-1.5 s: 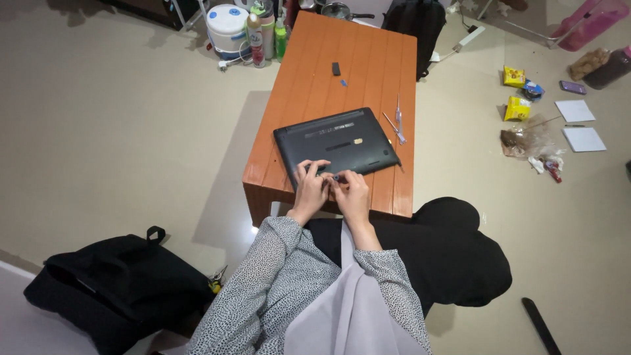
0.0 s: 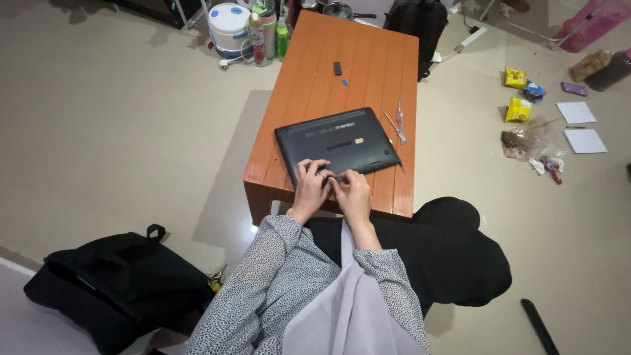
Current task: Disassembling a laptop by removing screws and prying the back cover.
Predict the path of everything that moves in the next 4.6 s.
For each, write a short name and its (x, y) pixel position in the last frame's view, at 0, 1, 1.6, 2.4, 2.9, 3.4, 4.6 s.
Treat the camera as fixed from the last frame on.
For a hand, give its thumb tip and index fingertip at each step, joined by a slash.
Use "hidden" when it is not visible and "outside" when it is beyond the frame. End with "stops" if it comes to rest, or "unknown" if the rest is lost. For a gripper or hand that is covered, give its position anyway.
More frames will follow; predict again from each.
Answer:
small dark screwdriver with blue cap: (339, 178) (366, 172) (366, 173) (360, 172) (349, 170) (331, 189) (334, 184)
left hand: (330, 184)/(333, 177) (325, 182)/(331, 178) (326, 182)/(332, 178) (308, 167)/(315, 161) (282, 164)/(276, 155) (280, 160)/(275, 158) (279, 158)/(277, 160)
right hand: (331, 181)/(338, 181) (352, 170)/(355, 174) (351, 169)/(354, 172) (346, 173)/(348, 170) (346, 175)/(342, 175) (330, 183)/(333, 186) (338, 190)/(329, 178)

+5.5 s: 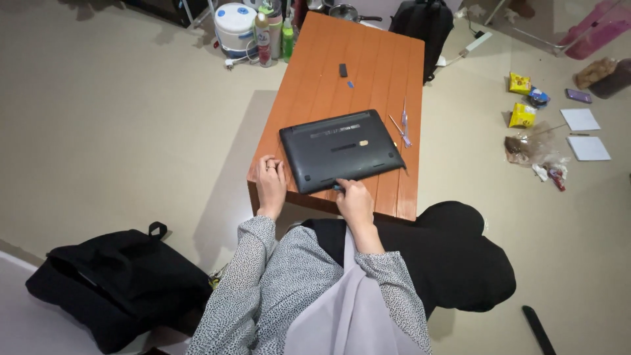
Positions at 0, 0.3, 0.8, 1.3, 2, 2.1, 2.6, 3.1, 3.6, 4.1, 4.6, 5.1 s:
small dark screwdriver with blue cap: (338, 186) (338, 186) (344, 180) (347, 176) (350, 178) (348, 179) (348, 180) (347, 181) (347, 182) stops
left hand: (282, 163)/(280, 168) (283, 164)/(281, 168) (282, 165)/(280, 169) (281, 165)/(280, 166) (280, 166)/(278, 157) (285, 159)/(282, 149) (402, 168)/(410, 167) (398, 175)/(401, 166) (465, 195)/(493, 188) (469, 215)/(500, 204) (366, 230)/(386, 218) (400, 263)/(423, 249)
right hand: (341, 195)/(336, 183) (339, 194)/(337, 183) (337, 183)/(340, 181) (344, 179)/(347, 178) (345, 183)/(346, 179) (345, 184)/(345, 181) (349, 193)/(348, 187) (350, 191)/(349, 187) (344, 189)/(343, 186) (342, 191)/(342, 187) stops

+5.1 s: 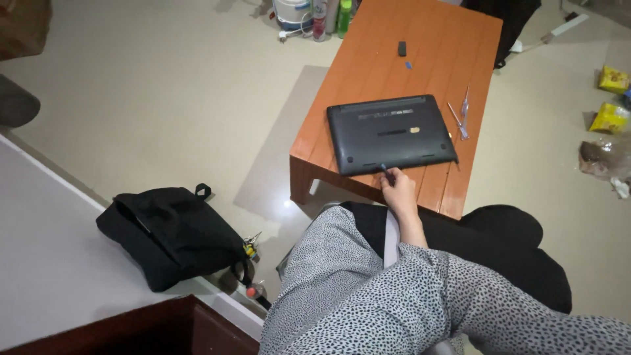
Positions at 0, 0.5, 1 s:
small dark screwdriver with blue cap: (387, 174) (392, 173) (405, 166)
left hand: (440, 264)/(469, 253) (570, 298)/(614, 284) (398, 178)/(397, 167)
right hand: (382, 180)/(382, 176) (386, 180)/(386, 175) (398, 172)/(396, 165)

